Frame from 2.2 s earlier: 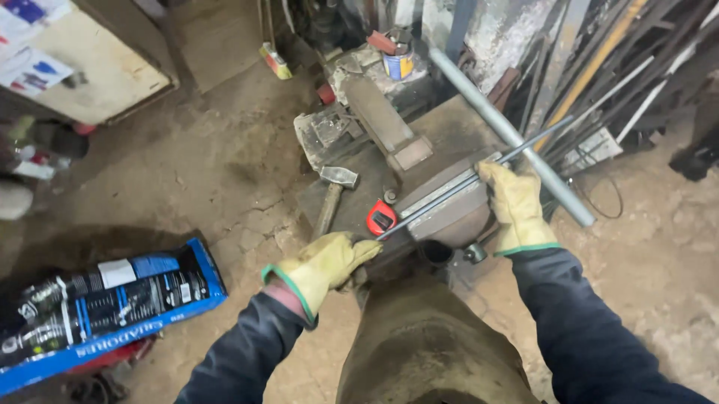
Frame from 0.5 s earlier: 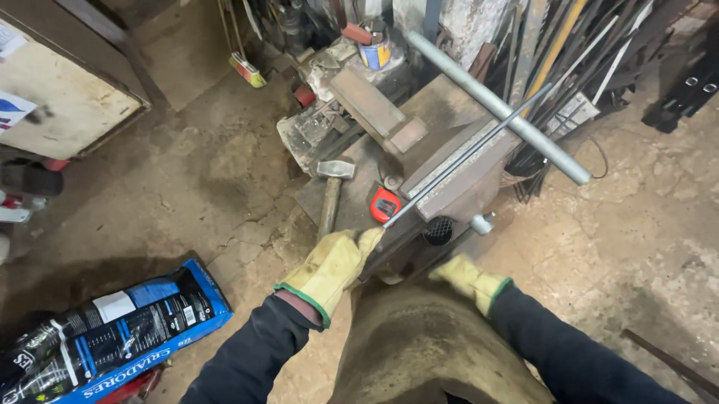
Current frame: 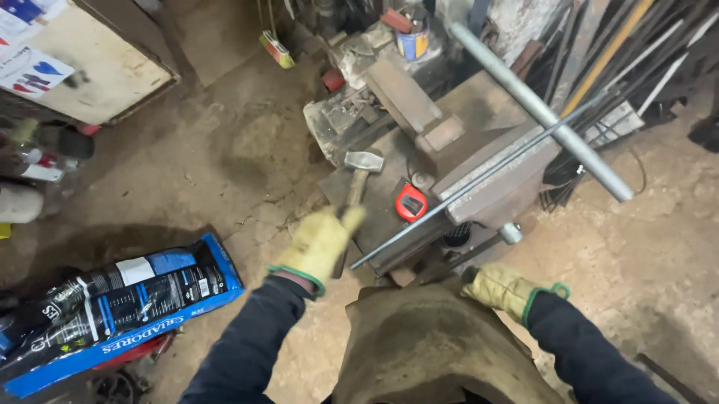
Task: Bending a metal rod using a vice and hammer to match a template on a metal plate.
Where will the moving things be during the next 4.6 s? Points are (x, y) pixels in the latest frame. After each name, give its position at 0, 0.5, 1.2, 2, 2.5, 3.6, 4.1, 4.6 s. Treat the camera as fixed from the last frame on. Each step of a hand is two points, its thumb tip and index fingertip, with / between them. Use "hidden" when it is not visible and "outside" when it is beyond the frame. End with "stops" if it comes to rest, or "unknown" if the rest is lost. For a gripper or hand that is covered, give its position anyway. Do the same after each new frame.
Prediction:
red tape measure: (411, 203) (412, 197) (381, 332) (316, 305) (316, 300) (399, 207) stops
galvanized steel pipe: (541, 112) (541, 112) (541, 112) (541, 112) (541, 112) (541, 112) (541, 112) (531, 99)
steel vice handle: (494, 242) (478, 242) (478, 242) (467, 254) (463, 256) (476, 248) (479, 252) (493, 264)
left hand: (364, 212)/(349, 221) (419, 235)/(408, 210) (380, 359)/(382, 304) (310, 328)/(329, 297) (312, 316)/(326, 294) (391, 232)/(383, 211) (382, 250)/(368, 252) (362, 271)/(367, 281)
right hand: (463, 289)/(471, 285) (474, 281)/(475, 268) (429, 312)/(427, 301) (452, 279)/(438, 273) (454, 282)/(439, 277) (420, 271)/(424, 270) (413, 300)/(422, 297) (551, 205)/(577, 189)

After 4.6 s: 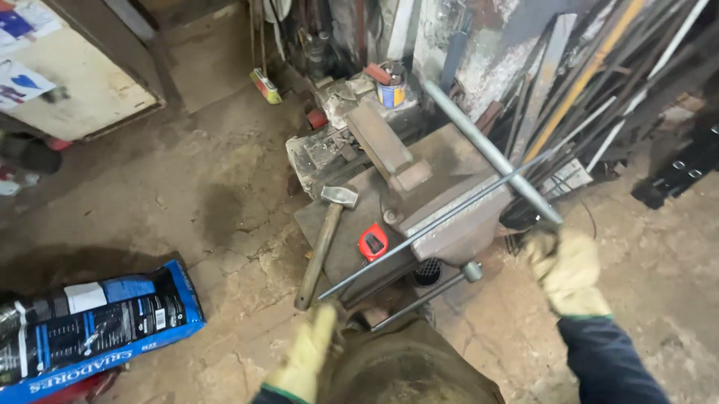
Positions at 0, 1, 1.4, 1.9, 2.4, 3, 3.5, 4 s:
galvanized steel pipe: (494, 155) (666, 276) (406, 379) (251, 365) (312, 294) (317, 322) (339, 366) (342, 362)
left hand: (333, 306)/(336, 317) outside/(435, 352) outside outside (222, 403)/(200, 386) outside outside outside
right hand: (511, 250)/(532, 237) outside/(564, 398) outside/(393, 403) (270, 354)/(261, 359) (267, 355)/(270, 353) (311, 393)/(313, 382) outside outside

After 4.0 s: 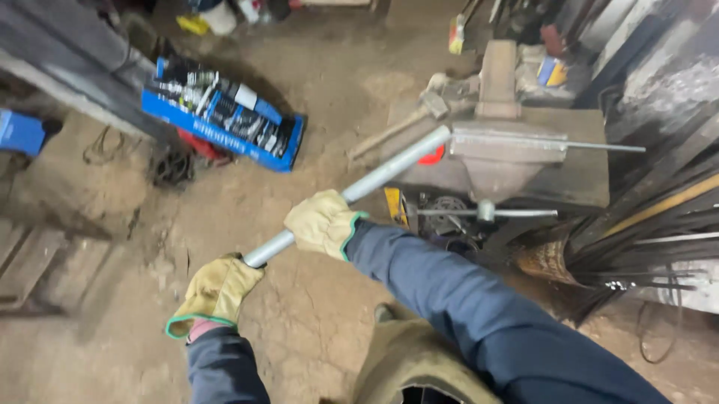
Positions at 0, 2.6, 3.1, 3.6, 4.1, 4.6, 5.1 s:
galvanized steel pipe: (346, 198) (377, 255) (357, 280) (447, 289) (582, 228) (573, 150) (579, 146)
right hand: (303, 239)/(309, 241) (367, 285)/(370, 285) (347, 312)/(358, 307) (412, 313)/(411, 317) (537, 263)/(550, 264) (602, 212)/(616, 199) (597, 212)/(631, 192)

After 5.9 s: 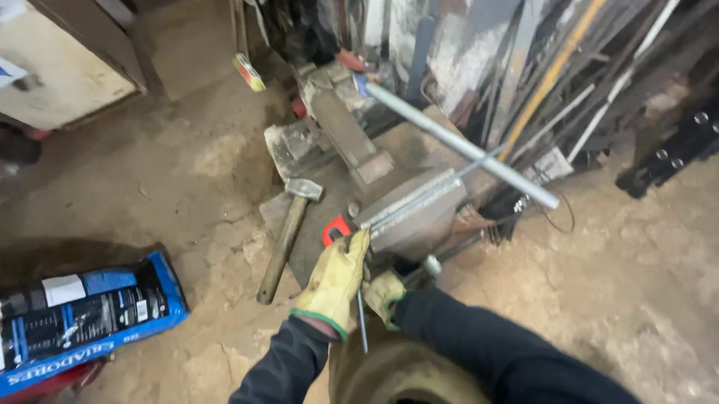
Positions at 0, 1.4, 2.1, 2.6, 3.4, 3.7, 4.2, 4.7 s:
thin metal rod: (404, 208) outside outside outside outside outside outside outside
steel vice handle: (429, 267) (539, 346) hidden hidden hidden hidden hidden hidden
left hand: (362, 234)/(366, 251) outside outside outside outside outside outside outside
right hand: (418, 280)/(417, 258) outside outside outside outside outside outside outside

